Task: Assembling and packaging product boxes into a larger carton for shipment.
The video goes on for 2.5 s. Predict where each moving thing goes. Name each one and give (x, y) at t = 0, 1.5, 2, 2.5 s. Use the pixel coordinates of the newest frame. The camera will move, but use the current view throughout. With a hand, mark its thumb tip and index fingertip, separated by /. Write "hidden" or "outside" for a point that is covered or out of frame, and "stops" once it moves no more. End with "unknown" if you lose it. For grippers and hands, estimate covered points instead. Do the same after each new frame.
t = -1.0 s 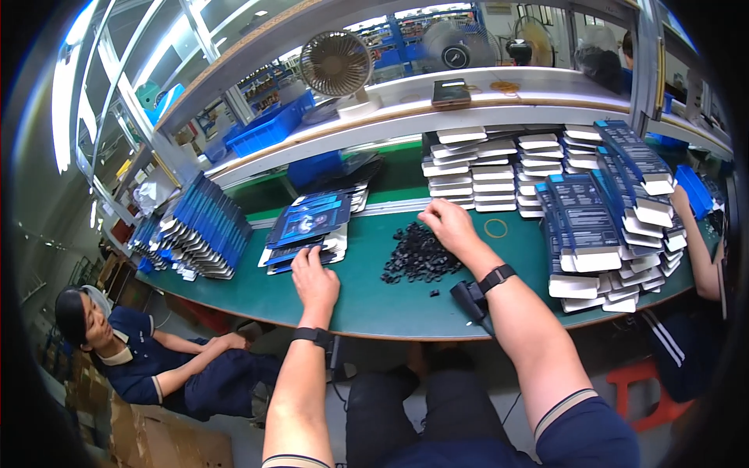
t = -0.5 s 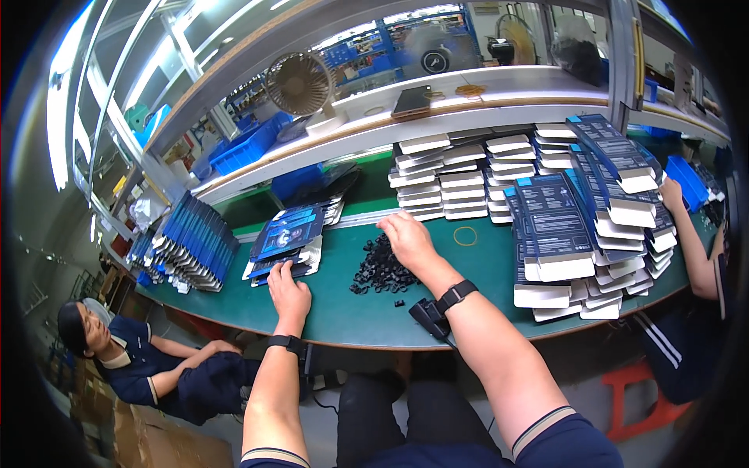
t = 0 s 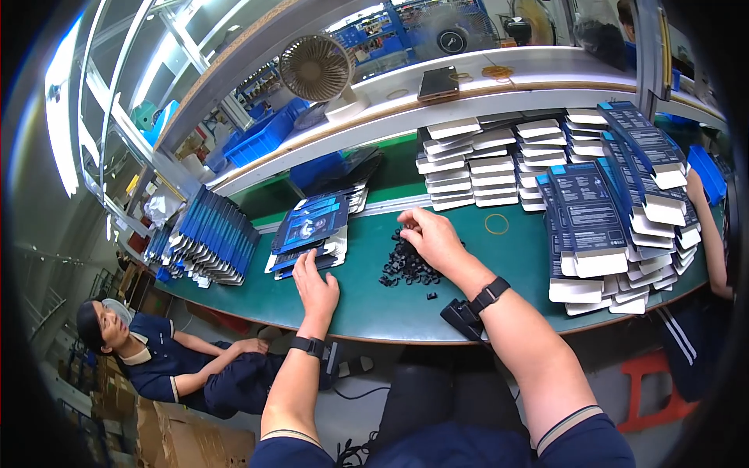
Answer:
flat dark blue product box: (300, 268) (296, 296) (296, 338) (446, 339)
left hand: (327, 276)/(312, 252) (325, 314)/(314, 264) (320, 349)/(332, 321) (440, 292)/(457, 294)
right hand: (404, 233)/(403, 220) (412, 227)/(412, 222) (416, 217)/(412, 212) (442, 202)/(437, 200)

